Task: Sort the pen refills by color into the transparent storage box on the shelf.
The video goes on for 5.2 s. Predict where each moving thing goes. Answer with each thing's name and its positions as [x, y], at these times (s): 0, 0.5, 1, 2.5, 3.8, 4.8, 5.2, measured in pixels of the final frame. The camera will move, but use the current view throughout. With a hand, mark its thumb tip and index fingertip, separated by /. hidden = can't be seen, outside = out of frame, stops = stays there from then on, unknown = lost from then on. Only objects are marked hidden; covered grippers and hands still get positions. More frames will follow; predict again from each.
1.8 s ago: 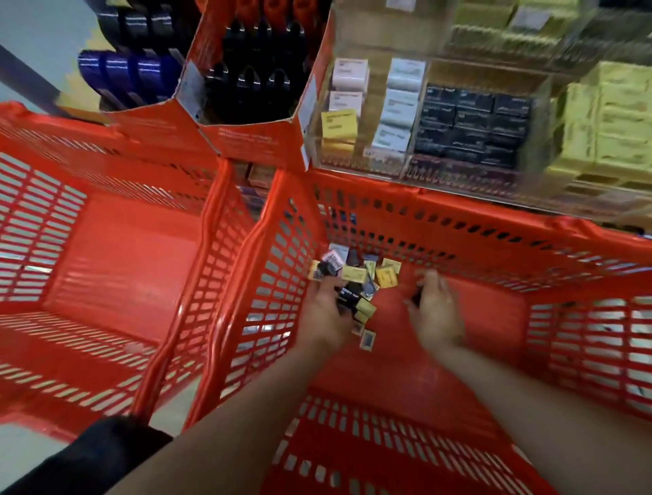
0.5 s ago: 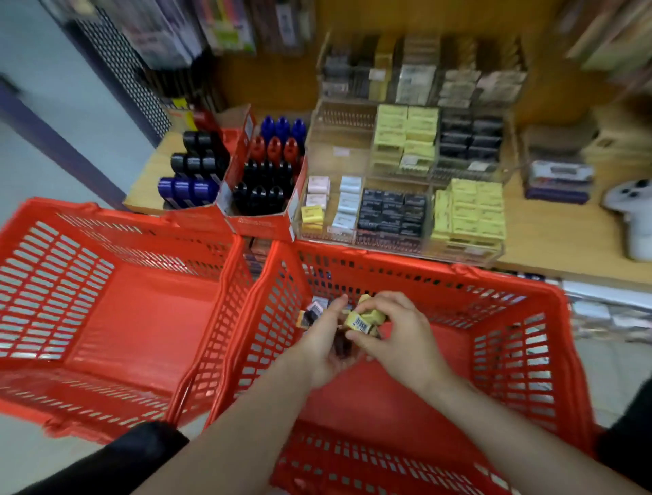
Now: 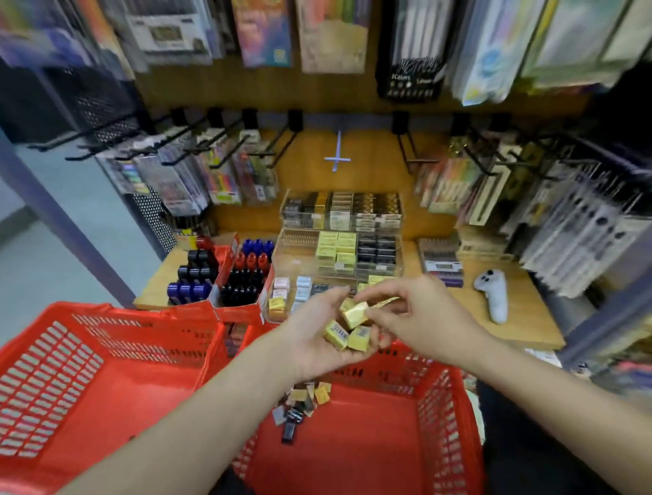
yellow eraser: [356, 314] [403, 274] [378, 275] stops
yellow eraser: [336, 334] [320, 308] [343, 289] [396, 278] stops
yellow eraser: [359, 339] [333, 308] [327, 317] [355, 309] [397, 280] stops
yellow eraser: hidden hidden hidden [343, 305] [346, 275] [364, 284] [378, 281]
left hand: [353, 291]/[377, 309] [343, 279]/[345, 282] [352, 294]/[344, 281] [354, 293]/[363, 279] [357, 279]/[356, 271] [377, 286]/[372, 276] [367, 280]/[365, 264]
right hand: [368, 310]/[352, 304] [398, 278]/[401, 269] [381, 278]/[384, 270] [394, 281]/[406, 276] [395, 283]/[405, 277] [395, 288]/[403, 276] [395, 285]/[408, 270]

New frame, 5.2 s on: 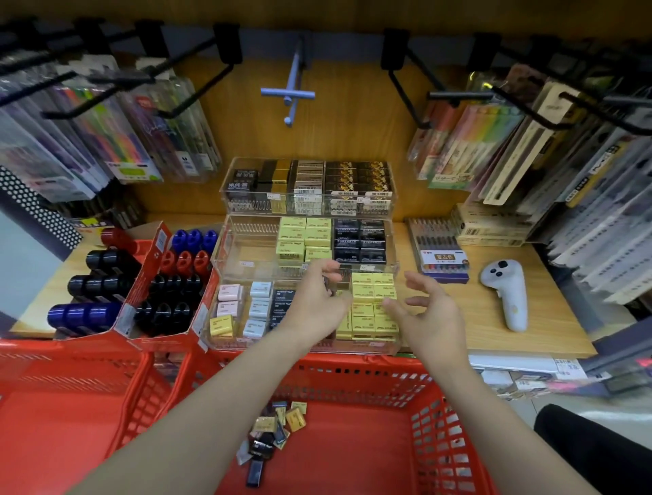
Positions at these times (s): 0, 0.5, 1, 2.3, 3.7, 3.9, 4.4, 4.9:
small dark eraser: hidden [283, 310] [286, 297] hidden hidden hidden hidden hidden
black eraser: hidden hidden hidden hidden hidden hidden [289, 473] [243, 474]
left hand: [347, 290]/[343, 266] [291, 334]/[295, 289] [284, 299]/[289, 285] [279, 340]/[285, 315] [255, 489]/[246, 455] [250, 493]/[255, 468] [244, 488]/[253, 476] [248, 457]/[254, 460]
right hand: [385, 294]/[403, 272] [288, 311]/[293, 296] [294, 298]/[296, 295] [316, 322]/[328, 305] [285, 459]/[284, 414] [268, 483]/[259, 431] [283, 481]/[282, 453] [278, 435]/[283, 409]

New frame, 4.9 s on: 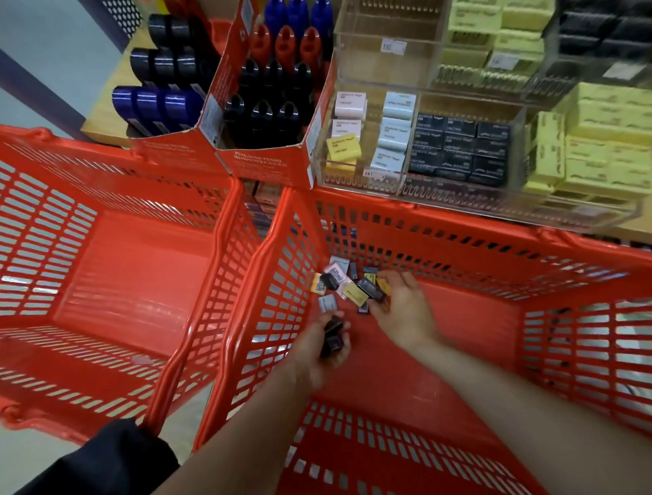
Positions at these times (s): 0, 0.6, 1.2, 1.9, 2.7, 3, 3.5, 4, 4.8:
pale yellow eraser: [354, 294] [370, 289] hidden hidden outside outside outside outside outside
long black patterned eraser: [371, 290] [385, 284] outside hidden outside outside hidden hidden hidden
black eraser: [333, 327] [338, 322] [643, 341] hidden [498, 24] [447, 60] [493, 17] [476, 47] outside
black eraser: [332, 344] [334, 335] hidden hidden hidden hidden hidden [452, 98] [497, 52]
left hand: [338, 313]/[346, 317] [356, 286]/[358, 299] unknown

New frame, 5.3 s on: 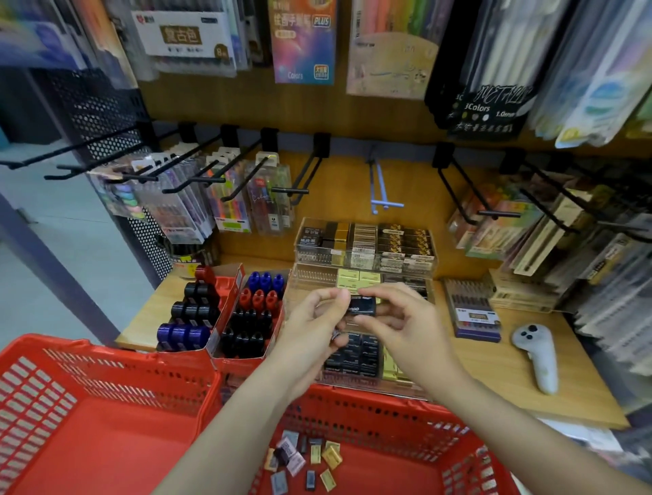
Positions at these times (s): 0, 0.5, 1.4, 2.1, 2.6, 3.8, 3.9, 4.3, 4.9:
black eraser: [361, 304] [425, 299] hidden hidden hidden hidden hidden hidden hidden
black eraser: [335, 334] [332, 326] [375, 313] [416, 305] hidden hidden hidden hidden hidden
small dark eraser: [311, 479] [311, 479] [311, 479] [311, 479] [311, 479] [311, 479] [311, 479] [311, 479] [326, 481]
orange-yellow eraser: [332, 457] [332, 457] [332, 457] [332, 457] [332, 457] [335, 476] [312, 486] outside outside
small yellow eraser: hidden hidden hidden hidden hidden [309, 455] [309, 455] [309, 455] [328, 470]
left hand: [353, 295]/[353, 293] [348, 330]/[349, 304] [381, 323]/[373, 306] [401, 341]/[400, 297] [389, 351]/[392, 346] [300, 486]/[304, 486] [301, 467]/[314, 479] [289, 473]/[290, 476] [288, 472]/[294, 486]
right hand: [355, 319]/[357, 292] [418, 308]/[421, 290] [388, 339]/[378, 300] [421, 302]/[421, 289] [420, 325]/[418, 320] outside/[326, 470] outside/[299, 478] [312, 480]/[313, 447] [312, 494]/[319, 474]

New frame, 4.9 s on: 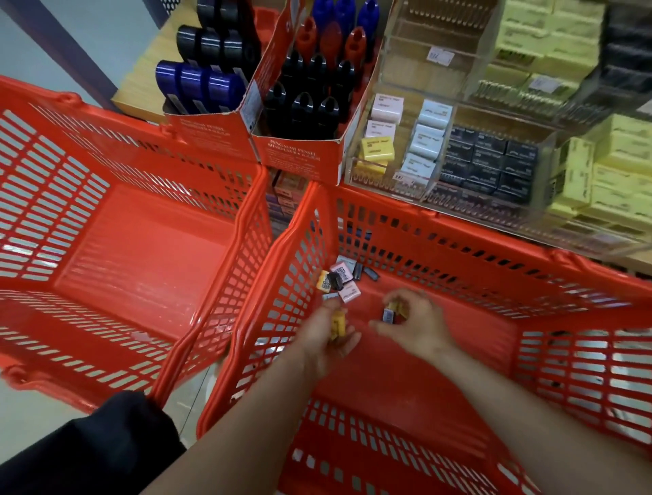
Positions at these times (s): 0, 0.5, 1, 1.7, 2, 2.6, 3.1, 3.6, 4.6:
small dark eraser: [388, 315] [574, 325] outside hidden hidden [497, 170] hidden hidden hidden
orange-yellow eraser: [338, 326] [567, 267] outside hidden outside [369, 168] [389, 124] [386, 127] [402, 177]
small yellow eraser: [394, 307] [521, 274] [608, 282] hidden outside [479, 179] [403, 168] [400, 173] hidden
left hand: [344, 298]/[350, 312] [583, 201]/[609, 226] outside unknown
right hand: [369, 324]/[381, 307] [551, 362]/[545, 218] outside unknown

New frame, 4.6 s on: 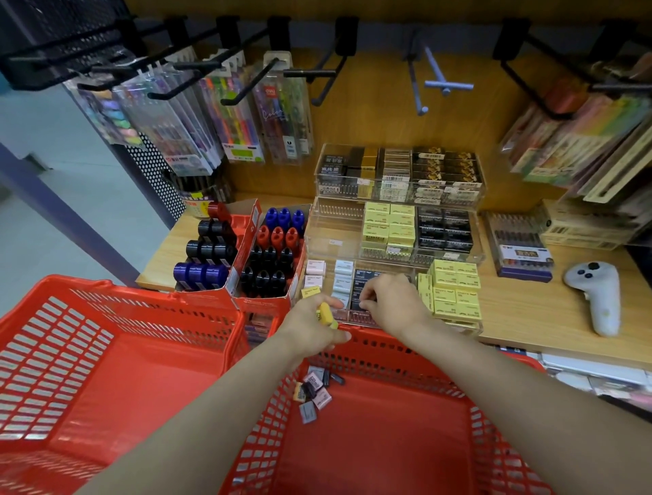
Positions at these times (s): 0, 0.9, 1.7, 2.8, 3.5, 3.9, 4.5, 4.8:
orange-yellow eraser: [325, 312] [332, 304] [423, 311] [392, 282] [401, 274] [401, 273] [404, 270] [422, 273]
small yellow eraser: hidden [345, 319] [470, 327] [437, 280] [429, 281] [428, 285] [427, 298] hidden
small yellow eraser: hidden [325, 311] [406, 322] [394, 310] [402, 300] [399, 298] [394, 286] [413, 299]
left hand: [351, 336]/[346, 308] [347, 340]/[354, 297] [454, 332]/[450, 314] [418, 287]/[411, 284] [424, 278]/[422, 275] [423, 278]/[417, 276] [403, 261]/[414, 267] [422, 273]/[434, 272]
right hand: [362, 299]/[361, 301] [387, 298]/[363, 284] [473, 338]/[457, 318] [430, 282]/[438, 273] [422, 295]/[431, 264] [417, 290]/[415, 263] [417, 268]/[412, 246] [423, 279]/[418, 272]

